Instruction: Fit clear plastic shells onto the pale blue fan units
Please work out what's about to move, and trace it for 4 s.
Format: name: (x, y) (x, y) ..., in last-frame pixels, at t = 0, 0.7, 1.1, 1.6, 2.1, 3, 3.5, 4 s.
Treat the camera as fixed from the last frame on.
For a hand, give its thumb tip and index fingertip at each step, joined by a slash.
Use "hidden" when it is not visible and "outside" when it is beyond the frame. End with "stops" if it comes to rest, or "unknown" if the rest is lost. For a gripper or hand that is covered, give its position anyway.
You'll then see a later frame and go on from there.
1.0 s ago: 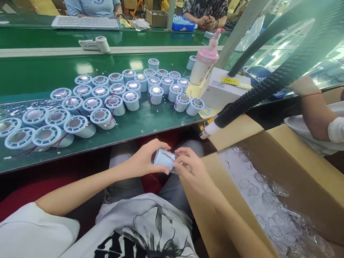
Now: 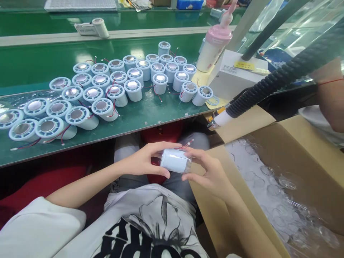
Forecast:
pale blue fan unit: (174, 161) (174, 163) (174, 162) (174, 160) (171, 157) hidden hidden (161, 44)
pale blue fan unit: (160, 83) (160, 83) (160, 83) (160, 83) (160, 83) (160, 83) (160, 83) (161, 92)
right hand: (181, 176)/(184, 155) (185, 169)/(184, 155) (187, 157)/(183, 157) (187, 146)/(176, 170) (179, 176)/(179, 159) (253, 157)/(252, 159) unknown

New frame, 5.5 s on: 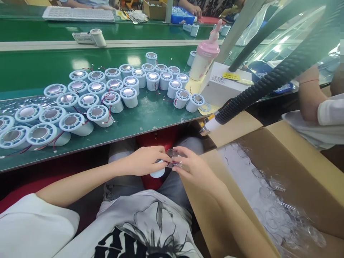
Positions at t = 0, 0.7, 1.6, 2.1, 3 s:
pale blue fan unit: (157, 168) (173, 162) (172, 167) stops
clear plastic shell: (175, 158) (178, 163) (178, 168) stops
left hand: (167, 163)/(172, 166) (171, 176)/(179, 151) (165, 184)/(179, 152) stops
right hand: (175, 166)/(171, 163) (184, 156)/(192, 169) (182, 177)/(183, 160) (185, 164)/(182, 160) (185, 154)/(173, 176)

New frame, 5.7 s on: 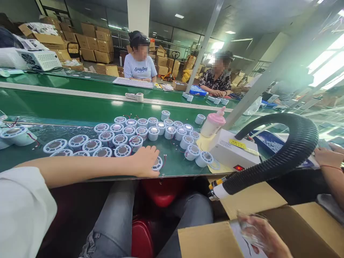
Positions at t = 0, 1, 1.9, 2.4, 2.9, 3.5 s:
pale blue fan unit: (156, 164) (161, 215) (177, 210) (183, 210) (177, 222) (175, 234)
clear plastic shell: (253, 232) (173, 228) (183, 220) (187, 219) (181, 229) (180, 238)
left hand: (159, 172)/(156, 158) (163, 238)/(173, 206) (169, 237)/(187, 200) (172, 236)/(190, 199) (166, 248)/(187, 209) (160, 257)/(185, 217)
right hand: (258, 220)/(245, 219) (175, 215)/(176, 229) (183, 233)/(186, 211) (191, 226)/(192, 210) (191, 218)/(187, 219) (190, 214)/(174, 249)

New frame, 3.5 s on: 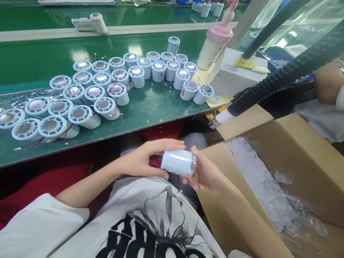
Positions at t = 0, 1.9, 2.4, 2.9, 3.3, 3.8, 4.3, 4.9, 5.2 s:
pale blue fan unit: (177, 162) (126, 22) (130, 34) stops
pale blue fan unit: (118, 93) (118, 93) (119, 101) (147, 110) (164, 155) (169, 147) (176, 148) (176, 152) (177, 153)
clear plastic shell: hidden hidden hidden (201, 149) (184, 147) (180, 155) (182, 148) (182, 153) (182, 154)
left hand: (167, 179)/(185, 147) (146, 27)/(138, 39) (113, 103)/(128, 96) (143, 84)/(150, 109) (173, 149)/(176, 148) (176, 151)/(178, 139) (175, 161)/(183, 137) (171, 170)/(185, 137) (170, 170)/(186, 138)

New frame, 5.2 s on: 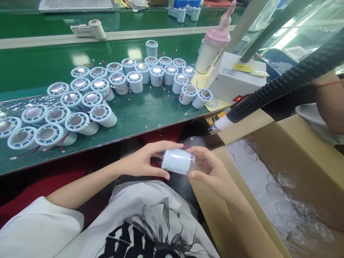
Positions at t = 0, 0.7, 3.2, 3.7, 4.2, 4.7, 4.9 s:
pale blue fan unit: (176, 161) (176, 162) hidden (126, 50) stops
pale blue fan unit: (103, 115) (103, 115) hidden (105, 123) (140, 138) (158, 158) (167, 155)
clear plastic shell: hidden hidden hidden hidden (216, 159) (177, 153) (178, 160)
right hand: (188, 172)/(187, 154) (191, 153)/(185, 159) unknown

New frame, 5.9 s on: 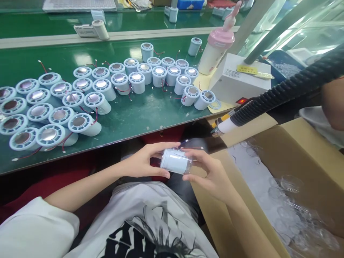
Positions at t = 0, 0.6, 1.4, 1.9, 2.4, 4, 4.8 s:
pale blue fan unit: (174, 161) (175, 163) (203, 143) (191, 139) (171, 134) (173, 151) (169, 157)
clear plastic shell: (181, 163) (181, 165) (207, 147) (212, 158) (252, 192) (197, 165) (182, 162)
left hand: (171, 178)/(181, 144) (168, 180)/(182, 148) (203, 145)/(207, 130) (190, 139)/(192, 129) (170, 123)/(177, 126) (176, 141)/(177, 148) (171, 173)/(178, 148)
right hand: (183, 175)/(184, 156) (186, 167)/(185, 155) (216, 146)/(206, 145) (230, 157)/(217, 152) (276, 202)/(262, 190) (194, 176)/(189, 156) (179, 158)/(180, 166)

